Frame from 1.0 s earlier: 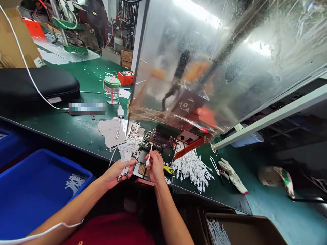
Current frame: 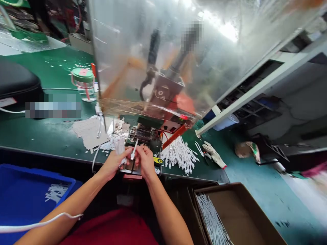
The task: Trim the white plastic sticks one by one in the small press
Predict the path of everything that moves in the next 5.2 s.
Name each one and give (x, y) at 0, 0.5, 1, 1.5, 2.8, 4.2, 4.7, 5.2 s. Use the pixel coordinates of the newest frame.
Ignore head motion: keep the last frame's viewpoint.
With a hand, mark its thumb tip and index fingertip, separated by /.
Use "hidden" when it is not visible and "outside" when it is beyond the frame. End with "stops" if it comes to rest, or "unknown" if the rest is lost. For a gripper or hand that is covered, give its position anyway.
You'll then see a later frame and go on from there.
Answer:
bundle of white plastic sticks: (121, 151) (125, 148) (120, 151) (112, 155) (124, 151) (110, 155) (113, 156) (124, 150)
white plastic stick: hidden hidden (193, 148) (144, 152) (136, 150) hidden hidden hidden
left hand: (132, 149)/(133, 150) (138, 149)/(137, 151) (133, 151)/(131, 155) (123, 151)/(125, 151) (136, 151)/(135, 152) (120, 152)/(121, 151) (122, 154)/(123, 152) (137, 151)/(136, 149)
right hand: (137, 147)/(136, 153) (193, 153)/(191, 152) (192, 148)/(192, 149) (145, 150)/(145, 155) (154, 151)/(152, 152) (139, 147)/(142, 154) (139, 145)/(141, 151) (141, 147)/(142, 153)

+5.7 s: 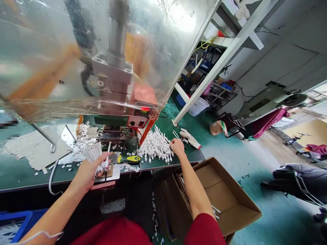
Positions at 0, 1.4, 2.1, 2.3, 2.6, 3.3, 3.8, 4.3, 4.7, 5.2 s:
bundle of white plastic sticks: (96, 157) (73, 167) (89, 160) (94, 157) (99, 157) (93, 157) (74, 169) (79, 165) (93, 158) (99, 156)
white plastic stick: hidden hidden hidden hidden hidden (142, 157) (111, 155) (110, 155) (110, 155) (112, 151)
left hand: (110, 152)/(110, 154) (87, 160)/(88, 161) (103, 155)/(104, 156) (108, 152)/(107, 157) (113, 153)/(111, 154) (108, 157)/(106, 161) (87, 162)/(89, 159) (92, 158)/(91, 167) (107, 154)/(108, 154) (114, 152)/(112, 154)
right hand: (172, 143)/(171, 144) (109, 148)/(112, 155) (107, 147)/(111, 154) (113, 153)/(116, 159) (167, 150)/(166, 152) (142, 149)/(143, 152) (111, 148)/(114, 155) (110, 148)/(113, 154) (109, 149)/(113, 154) (172, 144)/(171, 145)

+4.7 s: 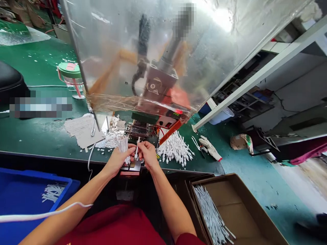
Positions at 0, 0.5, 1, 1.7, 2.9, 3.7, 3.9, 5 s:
bundle of white plastic sticks: (124, 148) (128, 148) (125, 151) (115, 150) (125, 149) (129, 150) (124, 151) (113, 154)
white plastic stick: hidden hidden (190, 143) (140, 150) (138, 149) (139, 146) (134, 146) hidden
white plastic stick: hidden hidden hidden hidden hidden (189, 148) (192, 144) (141, 152)
left hand: (136, 148)/(135, 148) (141, 146)/(137, 148) (139, 152)/(135, 155) (127, 148)/(127, 149) (136, 149)/(134, 148) (142, 152)/(137, 153) (138, 153)/(134, 154) (123, 149)/(124, 149)
right hand: (137, 143)/(139, 148) (192, 151)/(190, 151) (191, 144)/(192, 146) (140, 144)/(142, 151) (138, 142)/(140, 149) (189, 147)/(191, 150) (192, 142)/(191, 145) (141, 146)/(144, 153)

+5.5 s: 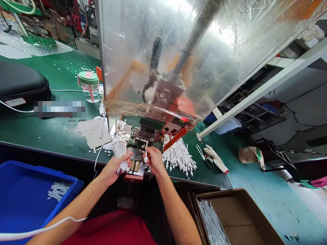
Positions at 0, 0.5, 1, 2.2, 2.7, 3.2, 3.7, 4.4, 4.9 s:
bundle of white plastic sticks: (121, 154) (133, 154) (140, 152) (126, 154) (119, 154) (117, 155) stops
left hand: (131, 153)/(131, 155) (144, 152)/(142, 155) (151, 153)/(146, 154) (137, 152)/(135, 158) (131, 152)/(129, 158) (129, 153)/(127, 158) stops
right hand: (145, 147)/(148, 153) (146, 146)/(148, 154) (164, 164)/(164, 172) (146, 147)/(148, 154) (146, 148)/(147, 155) (145, 148)/(146, 154) (146, 147)/(148, 154) stops

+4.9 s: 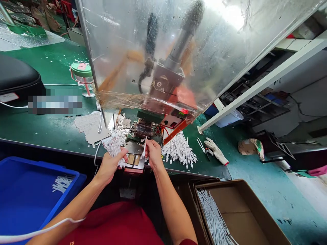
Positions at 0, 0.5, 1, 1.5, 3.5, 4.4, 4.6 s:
bundle of white plastic sticks: (115, 150) (110, 152) (113, 171) (109, 181) (54, 196) stops
white plastic stick: (145, 148) (144, 152) (126, 173) (123, 182) hidden hidden hidden
left hand: (128, 149)/(126, 153) (125, 150)/(123, 154) (125, 174)/(127, 172) (119, 188)/(120, 188) (46, 183)/(46, 174) (75, 130)/(76, 129) (75, 130)/(76, 129)
right hand: (146, 139)/(147, 146) (144, 144)/(146, 152) (126, 171)/(125, 177) (130, 176)/(129, 178) (156, 170)/(153, 166) (162, 160)/(163, 153) (158, 156)/(159, 150)

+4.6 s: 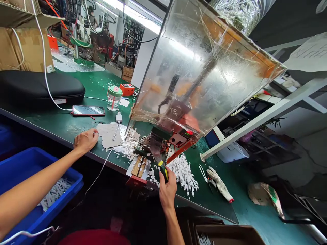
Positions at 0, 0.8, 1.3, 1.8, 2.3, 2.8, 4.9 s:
scraper with yellow and black handle: (162, 167) (167, 162) (146, 162) (168, 159) (164, 157) (164, 155) (153, 171)
left hand: (97, 133)/(96, 133) (97, 133)/(97, 134) (97, 133)/(97, 134) (97, 133)/(97, 133) (97, 133)/(98, 133) (97, 133)/(98, 133) (81, 110)/(86, 110)
right hand: (162, 172)/(163, 166) (173, 170)/(169, 162) (154, 171)/(151, 162) (173, 167)/(171, 159) (170, 161)/(169, 157) (169, 161)/(167, 156) unknown

